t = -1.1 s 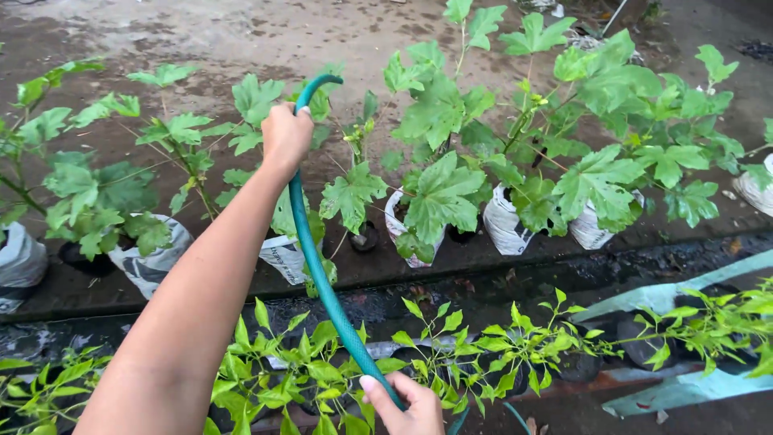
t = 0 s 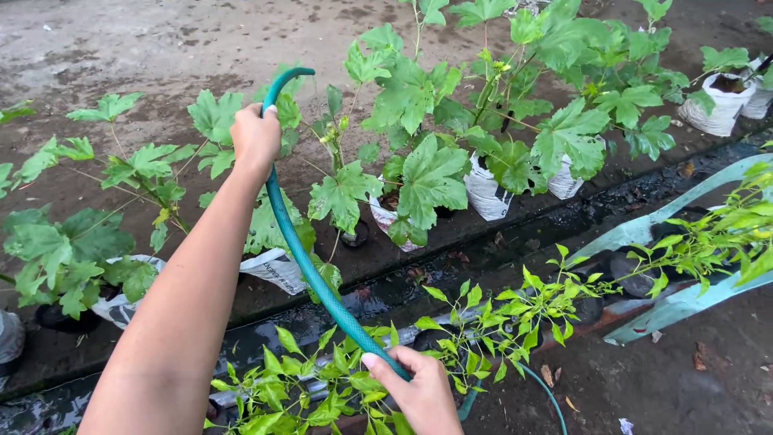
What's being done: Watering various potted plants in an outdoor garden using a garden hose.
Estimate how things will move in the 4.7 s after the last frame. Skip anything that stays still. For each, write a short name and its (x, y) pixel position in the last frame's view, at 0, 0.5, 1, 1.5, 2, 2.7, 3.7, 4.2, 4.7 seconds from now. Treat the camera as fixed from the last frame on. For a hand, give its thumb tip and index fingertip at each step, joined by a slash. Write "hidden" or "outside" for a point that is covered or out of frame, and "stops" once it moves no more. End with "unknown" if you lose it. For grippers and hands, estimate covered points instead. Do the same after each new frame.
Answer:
green garden hose: (297, 249) (297, 241) (303, 242) (306, 242) (305, 241) (308, 247) (314, 252) (274, 253) (241, 269)
left hand: (271, 108)/(272, 112) (274, 100)/(276, 104) (286, 104)/(289, 113) (285, 105)/(286, 111) (286, 104)/(287, 110) (294, 116)/(295, 126) (300, 128)/(298, 135) (239, 130)/(244, 142) (160, 128)/(170, 138)
right hand: (370, 363)/(377, 374) (370, 356)/(376, 369) (374, 357)/(380, 370) (376, 351)/(382, 371) (376, 352)/(381, 369) (379, 355)/(384, 370) (383, 353)/(387, 367) (364, 358)/(379, 367) (352, 373)/(364, 367)

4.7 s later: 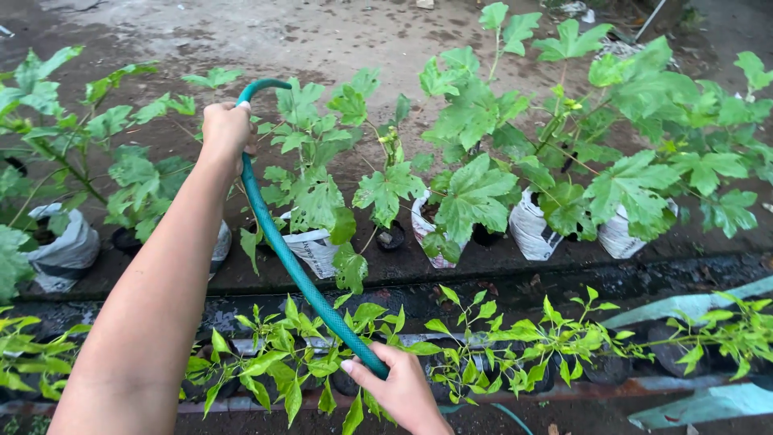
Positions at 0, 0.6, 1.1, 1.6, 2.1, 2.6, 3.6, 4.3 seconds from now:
green garden hose: (275, 242) (257, 236) (210, 245) (183, 249) (170, 265) (168, 259) (147, 236) (147, 234)
left hand: (245, 104)/(251, 115) (222, 86)/(232, 94) (213, 125)/(222, 135) (202, 134)/(211, 141) (190, 155)/(195, 157) (192, 158)/(199, 161) (186, 144)/(196, 148) (193, 138)/(202, 140)
right hand: (346, 367)/(359, 366) (362, 376)/(360, 375) (284, 396)/(284, 393) (229, 405)/(237, 402) (215, 410)/(216, 414) (203, 405)/(209, 407) (139, 400)/(151, 403) (126, 396)/(134, 401)

